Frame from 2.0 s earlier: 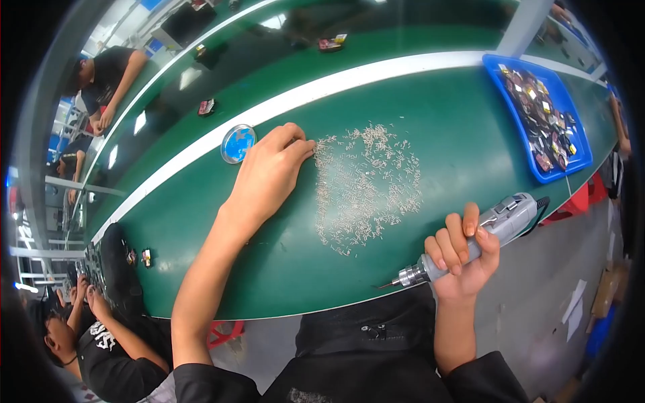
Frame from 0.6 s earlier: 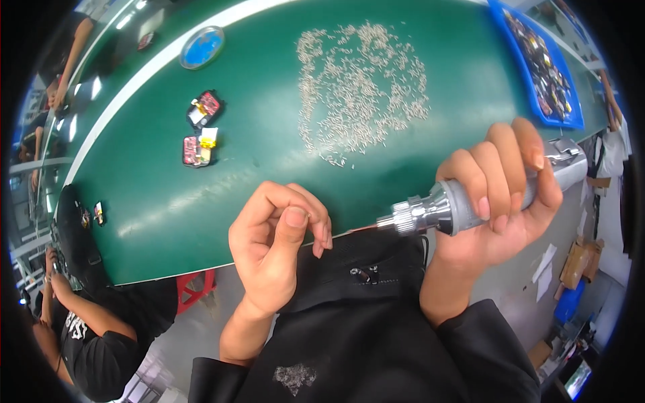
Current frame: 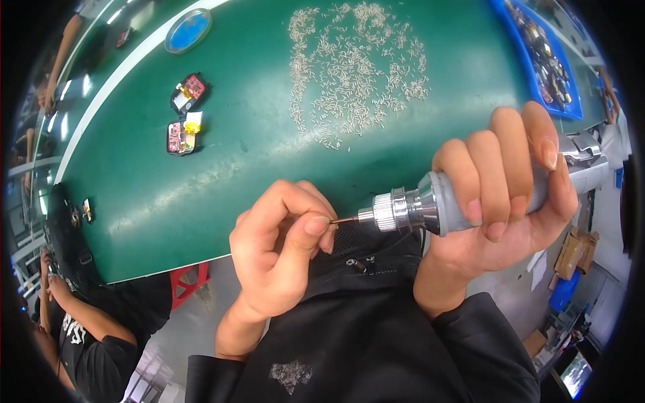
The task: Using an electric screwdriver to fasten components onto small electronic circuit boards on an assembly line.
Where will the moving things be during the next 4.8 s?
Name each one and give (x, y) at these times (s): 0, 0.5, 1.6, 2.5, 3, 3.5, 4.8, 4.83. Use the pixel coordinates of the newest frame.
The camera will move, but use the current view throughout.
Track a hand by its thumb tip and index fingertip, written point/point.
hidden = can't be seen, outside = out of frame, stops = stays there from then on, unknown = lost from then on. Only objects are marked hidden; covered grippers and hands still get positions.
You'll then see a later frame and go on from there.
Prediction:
grey electric screwdriver: (489, 194) (486, 151) (461, 169) (377, 211) (433, 145) (366, 126) (483, 150) (482, 149)
black case with red circuit board: (122, 38) (122, 38) (272, 166) (296, 177) (300, 182) (291, 180) (80, 195) (80, 195)
left hand: (322, 213)/(323, 227) (229, 155)/(246, 127) (249, 194)/(262, 153) (277, 226)/(280, 179) (278, 218)/(283, 183) (281, 204)/(283, 181) (278, 85)/(286, 51) (285, 89)/(291, 48)
right hand: (568, 170)/(552, 155) (539, 113)/(526, 112) (479, 144)/(465, 148) (352, 217)/(339, 211) (534, 93)/(483, 102) (442, 38)/(401, 89) (502, 125)/(491, 131) (501, 125)/(490, 131)

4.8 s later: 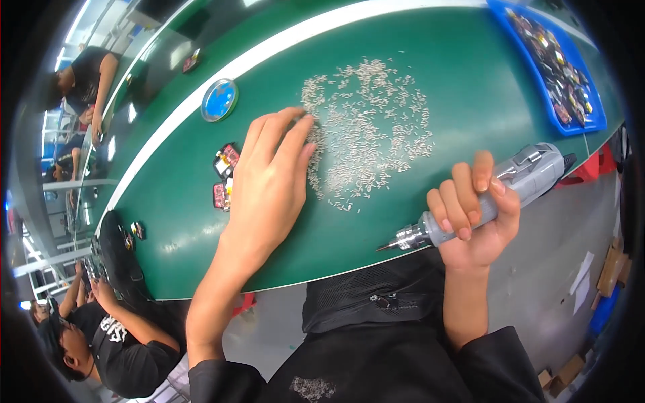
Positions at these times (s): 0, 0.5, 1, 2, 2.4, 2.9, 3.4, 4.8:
grey electric screwdriver: (478, 206) (479, 199) (477, 199) (475, 203) (475, 204) (470, 204) (470, 208) (447, 247)
left hand: (308, 157)/(308, 121) (322, 179)/(279, 109) (328, 154)/(288, 86) (234, 151)/(236, 137) (244, 154)/(247, 144) (246, 156)/(249, 146) (257, 233)/(260, 233) (312, 261)/(318, 269)
right hand: (499, 178)/(486, 187) (498, 179)/(485, 189) (496, 182)/(484, 189) (503, 177)/(490, 186) (501, 177)/(490, 183) (496, 177)/(487, 185) (501, 176)/(490, 185) (518, 214)/(503, 207)

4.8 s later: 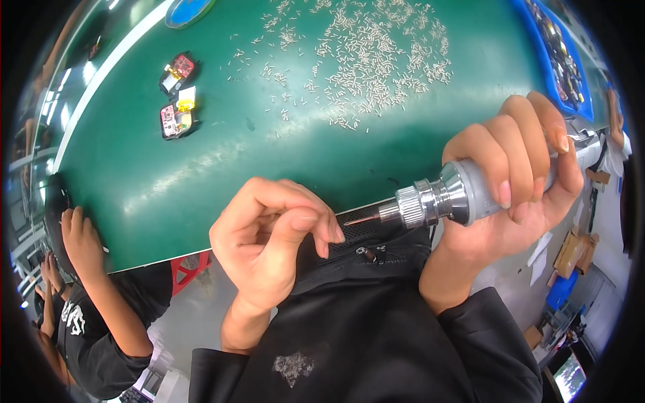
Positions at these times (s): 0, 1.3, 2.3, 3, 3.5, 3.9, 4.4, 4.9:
grey electric screwdriver: (494, 184) (472, 144) (469, 156) (410, 224) (481, 209) (448, 160) (355, 161) (470, 161)
black case with red circuit board: hidden hidden (196, 136) (319, 199) (276, 195) (255, 184) (232, 201) (226, 232)
left hand: (303, 202)/(310, 213) (125, 129)/(131, 143) (208, 183)/(221, 135) (292, 208)/(301, 181) (288, 237)/(299, 189) (289, 222)/(302, 191) (290, 219)/(298, 191) (239, 220)/(240, 182)
right hand: (575, 155)/(560, 145) (524, 115)/(512, 122) (503, 131)/(490, 137) (367, 221)/(363, 215) (566, 202)/(531, 202) (559, 119)/(515, 122) (449, 112)/(407, 162) (554, 154)/(513, 142)

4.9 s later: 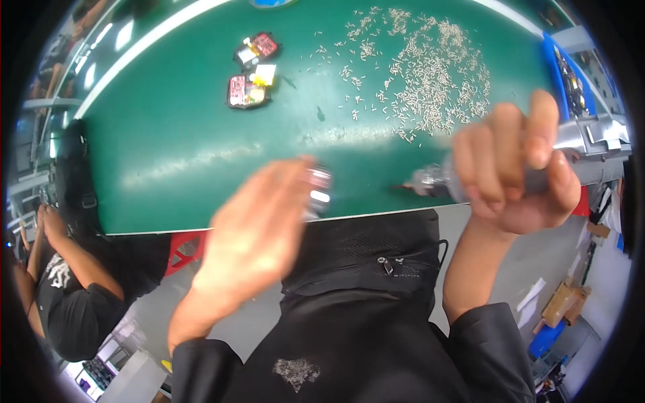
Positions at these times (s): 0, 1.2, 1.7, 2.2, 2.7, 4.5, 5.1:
grey electric screwdriver: (509, 169) (514, 182) (512, 210) (515, 222) (522, 190) (461, 227) (477, 223)
black case with red circuit board: (317, 190) (108, 137) hidden hidden hidden hidden hidden
left hand: (278, 204)/(294, 166) (340, 188)/(339, 187) (379, 222)/(387, 221) (385, 222)/(384, 224) (350, 182)/(345, 151) (334, 201)/(353, 168) (347, 207)/(354, 181)
right hand: (562, 168)/(537, 159) (549, 165)/(540, 165) (582, 206)/(572, 186) (581, 228)/(576, 207) (576, 182)/(566, 173) (483, 215)/(469, 219) (488, 223)/(471, 219)

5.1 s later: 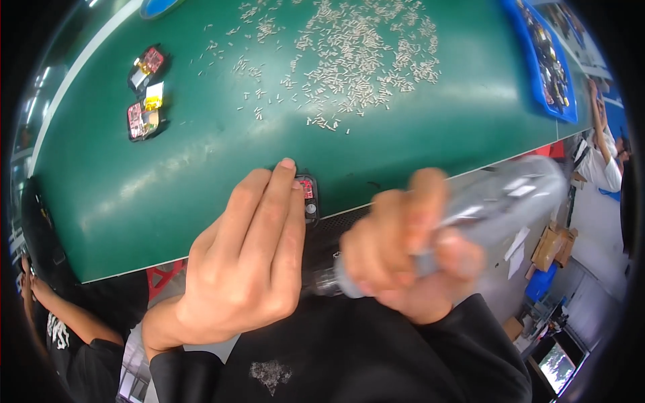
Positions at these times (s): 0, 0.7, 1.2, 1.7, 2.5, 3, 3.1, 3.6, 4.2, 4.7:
grey electric screwdriver: (433, 237) (453, 156) (425, 153) (411, 164) (485, 151) (485, 153) (484, 155) (479, 206) (478, 201) (474, 151)
black case with red circuit board: (307, 197) (332, 200) (338, 201) (324, 188) (45, 202) stops
left hand: (280, 219)/(280, 190) (279, 220)/(288, 189) (280, 221)/(286, 193) (277, 237)/(294, 195) (215, 126)/(226, 96) (214, 177)/(216, 172) (228, 186)/(228, 195) (285, 250)/(310, 250) (314, 232)/(313, 239) (101, 92)/(107, 107)
right hand: (450, 236)/(426, 232) (565, 115)/(520, 118) (552, 100)/(501, 128) (462, 206)/(394, 182) (514, 127)/(503, 133) (513, 130)/(505, 134) (514, 128)/(506, 132) (581, 183)/(563, 160) (565, 176)/(545, 165) (504, 130)/(491, 137)

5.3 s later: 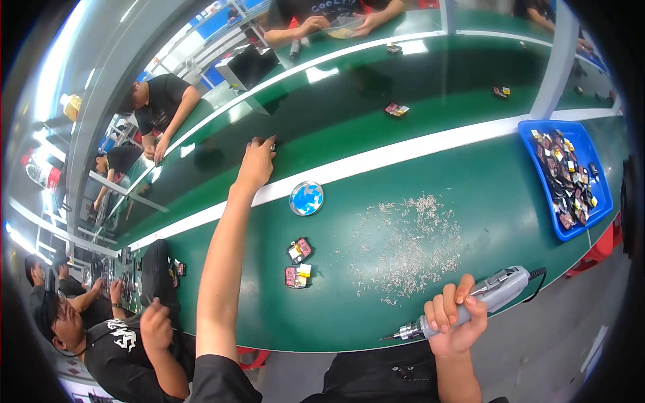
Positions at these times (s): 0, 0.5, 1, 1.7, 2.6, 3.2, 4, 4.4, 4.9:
grey electric screwdriver: (464, 308) (457, 308) (437, 336) (416, 348) (426, 319) (398, 318) (468, 306) (471, 305) (458, 323)
black case with red circuit board: (265, 145) (323, 291) (346, 320) (373, 332) (369, 327) (370, 335) (203, 273) stops
left hand: (271, 153)/(269, 137) (312, 307)/(316, 283) (336, 322)/(344, 305) (359, 345)/(365, 328) (362, 338)/(367, 324) (362, 343)/(370, 327) (302, 275)/(303, 260) (315, 256)/(321, 249) (355, 335)/(356, 339)
right hand: (471, 295)/(463, 300) (475, 291)/(465, 297) (453, 322)/(443, 325) (418, 343)/(411, 345) (454, 305)/(441, 312) (416, 307)/(406, 318) (486, 291)/(476, 294) (486, 293)/(476, 299) (494, 302)/(484, 302)

